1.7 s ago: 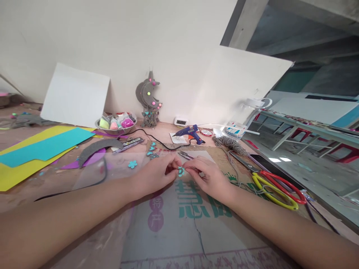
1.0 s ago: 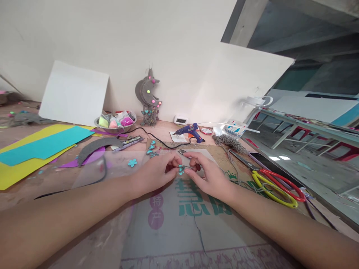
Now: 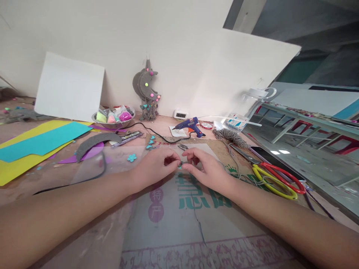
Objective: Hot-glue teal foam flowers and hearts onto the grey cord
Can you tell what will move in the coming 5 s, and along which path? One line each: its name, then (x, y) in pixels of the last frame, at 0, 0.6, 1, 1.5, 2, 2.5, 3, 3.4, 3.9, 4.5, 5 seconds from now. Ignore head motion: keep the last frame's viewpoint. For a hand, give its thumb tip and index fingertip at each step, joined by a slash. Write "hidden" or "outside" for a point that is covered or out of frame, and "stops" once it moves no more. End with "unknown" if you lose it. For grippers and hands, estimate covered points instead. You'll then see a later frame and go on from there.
left hand: (178, 160)/(179, 167) (178, 158)/(180, 164) (177, 157)/(177, 163) (177, 157)/(179, 163) (182, 160)/(183, 163) (175, 157)/(180, 162) (177, 158)/(183, 163) (180, 158)/(183, 155) (178, 155)/(178, 162) (176, 155)/(177, 161) (176, 160)/(179, 164)
right hand: (184, 165)/(184, 157) (186, 160)/(182, 156) (187, 157)/(185, 162) (184, 159)/(182, 165) (184, 160)/(183, 167) (185, 157)/(178, 153) (183, 158)/(183, 158) (183, 158)/(187, 162) (183, 158)/(184, 165) stops

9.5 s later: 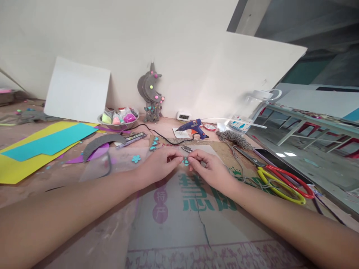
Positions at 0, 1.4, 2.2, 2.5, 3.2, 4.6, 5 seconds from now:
left hand: (180, 158)/(183, 165) (179, 161)/(181, 166) (181, 157)/(181, 164) (182, 159)/(181, 166) (182, 160)/(182, 164) (180, 156)/(178, 159) (180, 156)/(178, 160)
right hand: (189, 158)/(190, 165) (189, 158)/(189, 167) (187, 160)/(189, 167) (189, 158)/(191, 168) (189, 159)/(188, 166) (193, 134)/(194, 129) (191, 136)/(190, 135)

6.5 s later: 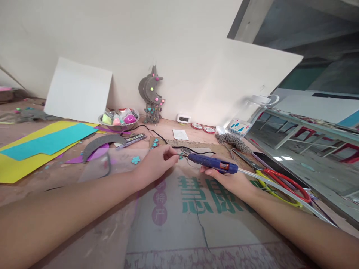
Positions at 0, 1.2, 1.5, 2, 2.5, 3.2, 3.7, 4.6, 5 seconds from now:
blue hot glue gun: (212, 163) (211, 162) (211, 162) (211, 162) (212, 161) (212, 161) (212, 161) (211, 161) (220, 144)
right hand: (204, 168)/(205, 169) (204, 168)/(203, 166) (203, 168)/(204, 167) (205, 167)/(204, 166) (205, 168)/(204, 165) (205, 167)/(204, 166) (205, 166)/(204, 165) (205, 166)/(205, 166) (216, 148)/(211, 159)

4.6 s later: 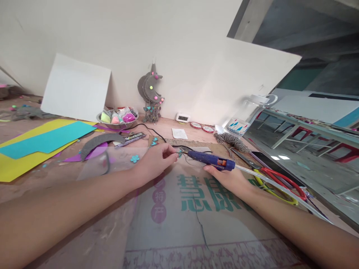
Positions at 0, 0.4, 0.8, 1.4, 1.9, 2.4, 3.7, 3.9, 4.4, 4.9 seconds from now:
blue hot glue gun: (210, 160) (221, 140) (200, 122) (194, 127) stops
right hand: (204, 165)/(204, 165) (215, 147)/(210, 158) (198, 129)/(199, 130) (196, 135)/(197, 131) (198, 136)/(197, 130) (200, 137)/(200, 131) (198, 133)/(198, 130) (202, 134)/(201, 133) (185, 163)/(188, 153) (190, 156)/(189, 158)

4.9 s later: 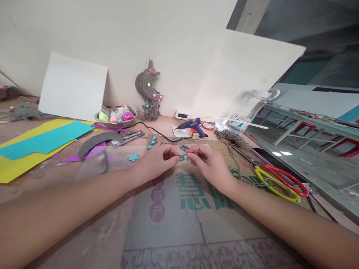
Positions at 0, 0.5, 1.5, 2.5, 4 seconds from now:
left hand: (178, 158)/(177, 162) (179, 159)/(179, 161) (179, 160)/(178, 162) (184, 163)/(186, 160) (180, 158)/(179, 164)

